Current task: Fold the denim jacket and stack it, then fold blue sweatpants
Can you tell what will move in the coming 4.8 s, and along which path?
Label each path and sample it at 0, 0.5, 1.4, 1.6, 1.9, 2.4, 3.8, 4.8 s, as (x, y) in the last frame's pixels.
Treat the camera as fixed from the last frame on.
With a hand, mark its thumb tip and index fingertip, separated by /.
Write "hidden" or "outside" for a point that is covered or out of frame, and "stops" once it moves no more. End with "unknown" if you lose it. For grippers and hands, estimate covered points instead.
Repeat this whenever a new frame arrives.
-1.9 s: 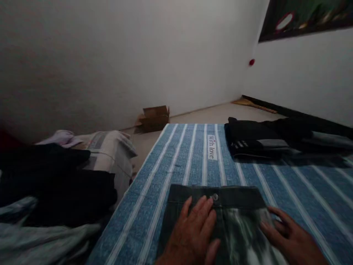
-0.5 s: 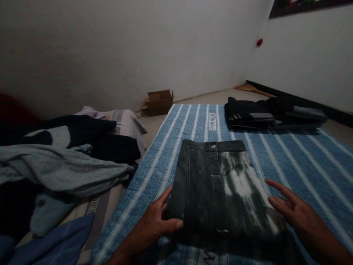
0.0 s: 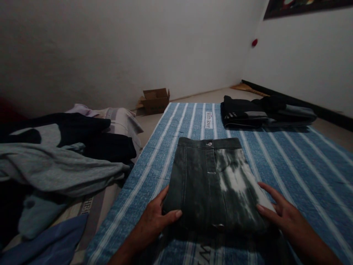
green tie-dye denim jacket: (217, 188) (218, 187) (218, 186) (217, 184) (217, 185) (216, 185) (210, 187) (221, 189)
left hand: (181, 208)/(178, 182) (181, 203)/(178, 183) (230, 193)/(224, 169) (235, 200)/(225, 173) unknown
right hand: (258, 199)/(256, 183) (258, 198)/(258, 185) (255, 199)/(254, 184) (255, 199)/(253, 183) (255, 197)/(254, 185) (253, 191)/(249, 183) (225, 215)/(220, 197) (221, 226)/(202, 214)

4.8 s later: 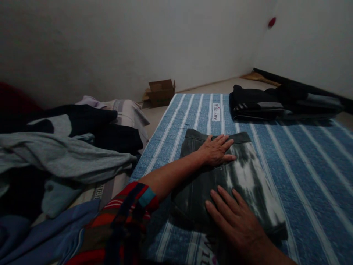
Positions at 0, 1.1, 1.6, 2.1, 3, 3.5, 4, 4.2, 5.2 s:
green tie-dye denim jacket: (227, 183) (227, 186) (223, 183) (222, 182) (217, 185) (218, 186) (209, 168) (191, 150) (258, 190)
left hand: (236, 157)/(234, 142) (212, 165)/(211, 150) (209, 161)/(210, 147) (182, 156)/(177, 151) (189, 160)/(190, 164) (189, 160)/(192, 162) (208, 133)/(206, 134) (210, 106)/(205, 113) (296, 163)/(282, 166)
right hand: (226, 219)/(207, 206) (184, 218)/(176, 205) (187, 214)/(177, 199) (185, 216)/(176, 200) (199, 172)/(198, 158) (197, 163)/(200, 153) (204, 133)/(213, 133) (220, 100)/(218, 97) (317, 175)/(291, 173)

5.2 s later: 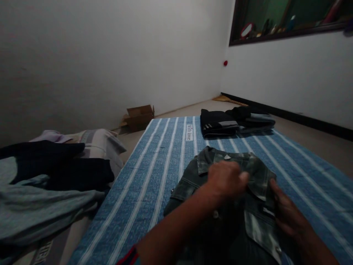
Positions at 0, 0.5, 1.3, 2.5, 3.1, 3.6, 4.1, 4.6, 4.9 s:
green tie-dye denim jacket: (226, 206) (222, 206) (185, 197) (185, 203) (181, 200) (183, 201) stops
left hand: (245, 174)/(239, 177) (198, 167)/(191, 179) (160, 175)/(160, 178) (156, 195)/(152, 182) (190, 202)/(180, 181) (193, 205)/(185, 186) (192, 204)/(186, 187) (192, 202)/(184, 186) (188, 198)/(184, 188)
right hand: (265, 180)/(251, 183) (260, 184)/(252, 181) (213, 165)/(212, 165) (211, 195)/(223, 179) (165, 164)/(169, 163) (169, 160)/(170, 163) (168, 154)/(170, 157) (172, 154)/(172, 157) (200, 152)/(193, 150)

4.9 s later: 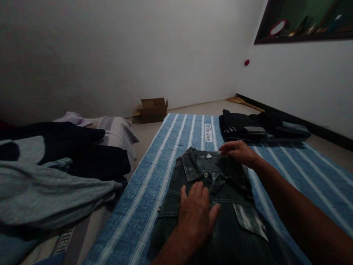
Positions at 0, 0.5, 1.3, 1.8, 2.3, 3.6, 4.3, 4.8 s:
left hand: (217, 206)/(210, 193) (214, 194)/(214, 193) (207, 191)/(209, 180) (213, 193)/(219, 189) (209, 196)/(217, 184) (212, 196)/(216, 184) (216, 180)/(218, 165) (219, 177)/(218, 170)
right hand: (228, 156)/(220, 152) (228, 179)/(232, 183) (214, 173)/(216, 177) (211, 172)/(216, 176) (233, 152)/(223, 152) (232, 159)/(225, 153) (236, 162)/(230, 157) (237, 160)/(236, 162)

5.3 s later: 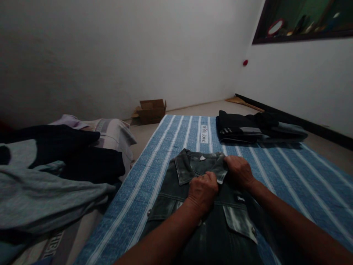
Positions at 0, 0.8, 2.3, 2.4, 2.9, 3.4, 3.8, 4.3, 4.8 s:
green tie-dye denim jacket: (202, 209) (203, 209) (201, 206) (201, 206) (201, 204) (199, 203) (200, 198) (200, 192) (201, 192)
left hand: (210, 179)/(209, 179) (218, 186)/(214, 182) (211, 188)/(211, 183) (212, 188)/(211, 184) (210, 186)/(211, 184) (207, 190)/(209, 185) (206, 158)/(208, 155) (216, 159)/(218, 158) (218, 156)/(219, 157)
right hand: (227, 163)/(226, 165) (228, 173)/(222, 175) (187, 154)/(185, 153) (187, 155)/(184, 152) (197, 137)/(198, 142) (213, 183)/(207, 184) (212, 188)/(207, 184) (213, 185)/(207, 180) (213, 182)/(208, 173)

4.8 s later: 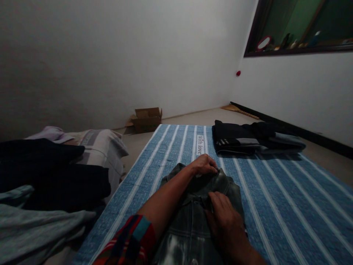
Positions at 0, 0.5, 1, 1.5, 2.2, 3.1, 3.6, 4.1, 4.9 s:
green tie-dye denim jacket: (199, 219) (199, 220) (199, 221) (199, 222) (200, 240) (201, 251) (202, 253) (199, 262) (197, 256)
left hand: (216, 173)/(218, 173) (219, 173)/(220, 174) (218, 172)/(218, 176) (217, 169)/(220, 171) (203, 213)/(202, 209) (212, 249)/(205, 216) (214, 253)/(204, 217) outside/(205, 236) outside/(207, 234)
right hand: (211, 207)/(206, 196) (212, 209)/(204, 197) (211, 210)/(203, 208) (210, 211)/(203, 202) (212, 209)/(206, 206) (216, 204)/(209, 198) (215, 208)/(211, 205) (212, 219)/(207, 216) outside

